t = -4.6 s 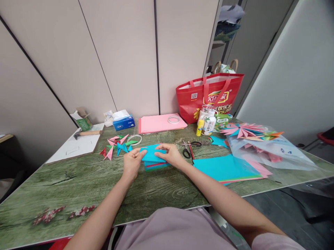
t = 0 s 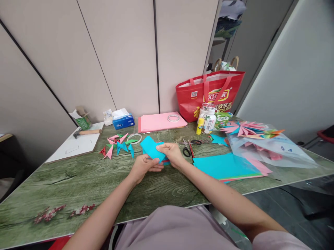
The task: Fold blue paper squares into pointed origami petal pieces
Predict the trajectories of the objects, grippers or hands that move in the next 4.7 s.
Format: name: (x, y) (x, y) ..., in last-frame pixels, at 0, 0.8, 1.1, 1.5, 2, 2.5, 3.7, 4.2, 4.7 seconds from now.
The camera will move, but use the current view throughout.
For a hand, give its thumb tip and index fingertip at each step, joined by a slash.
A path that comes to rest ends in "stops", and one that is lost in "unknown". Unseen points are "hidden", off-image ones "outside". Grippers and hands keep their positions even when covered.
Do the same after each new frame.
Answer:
left hand: (160, 159)/(160, 160) (152, 152)/(150, 154) (151, 153)/(150, 151) (150, 153)/(146, 154) (150, 153)/(145, 136) (150, 154)/(152, 147) (151, 154)/(151, 144) unknown
right hand: (157, 148)/(158, 151) (157, 149)/(157, 150) (157, 150)/(157, 151) (157, 150)/(157, 152) (157, 151)/(157, 152) (158, 150)/(158, 151) (154, 156)/(159, 137) (156, 154)/(157, 144) (157, 152)/(157, 144)

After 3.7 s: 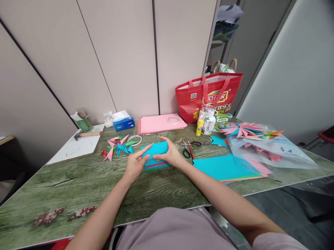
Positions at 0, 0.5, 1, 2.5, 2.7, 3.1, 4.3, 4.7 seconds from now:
right hand: (154, 158)/(160, 138) (156, 155)/(157, 146) (157, 154)/(158, 146) (158, 151)/(159, 143) (158, 152)/(158, 146) (159, 148)/(160, 146) (154, 156)/(155, 143) (159, 148)/(158, 146)

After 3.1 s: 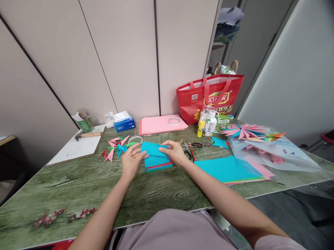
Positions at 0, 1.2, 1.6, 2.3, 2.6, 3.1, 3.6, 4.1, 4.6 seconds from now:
left hand: (147, 151)/(142, 144) (153, 156)/(152, 151) (150, 154)/(149, 153) (150, 154)/(151, 151) (149, 155)/(152, 147) (152, 156)/(152, 152) stops
right hand: (160, 149)/(161, 147) (155, 157)/(156, 144) (160, 149)/(159, 147) (160, 155)/(158, 152) (160, 151)/(161, 148) (157, 154)/(157, 147) stops

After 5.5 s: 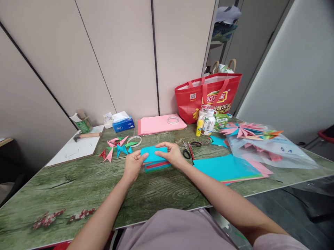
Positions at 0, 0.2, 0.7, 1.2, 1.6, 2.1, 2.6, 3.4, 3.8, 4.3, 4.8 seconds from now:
left hand: (149, 154)/(150, 152) (149, 153)/(149, 152) (149, 154)/(150, 153) (152, 155)/(151, 152) (156, 160)/(154, 157) (155, 158)/(153, 156) (154, 158)/(151, 158) (151, 156)/(149, 143) (151, 157)/(153, 150) (148, 154)/(149, 147) (147, 154)/(148, 147)

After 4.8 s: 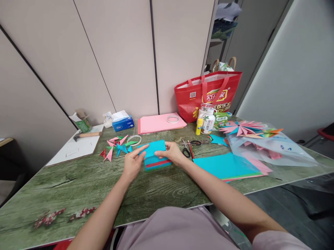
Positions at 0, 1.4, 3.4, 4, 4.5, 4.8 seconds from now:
blue paper square: (155, 149) (154, 149) (146, 145) (150, 155) (148, 151) (151, 153)
left hand: (147, 153)/(148, 146) (147, 153)/(147, 146) (140, 155)/(140, 139) (145, 154)/(149, 149) (151, 154)/(140, 139) (152, 155)/(144, 139)
right hand: (156, 155)/(157, 150) (155, 157)/(156, 149) (161, 146)/(163, 142) (157, 153)/(153, 150) (155, 157)/(152, 148) (155, 161)/(151, 148)

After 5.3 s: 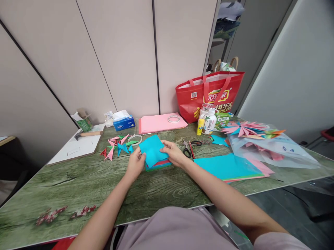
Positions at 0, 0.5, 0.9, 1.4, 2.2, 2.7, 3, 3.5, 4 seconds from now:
left hand: (149, 152)/(149, 144) (145, 150)/(139, 141) (148, 155)/(153, 149) (156, 163)/(159, 158) (153, 155)/(138, 137) (152, 154)/(150, 149) (152, 154)/(150, 150) (152, 154)/(149, 151) (152, 157)/(150, 153)
right hand: (159, 150)/(156, 144) (160, 145)/(158, 144) (162, 143)/(159, 141) (163, 142)/(160, 142) (155, 159)/(154, 145) stops

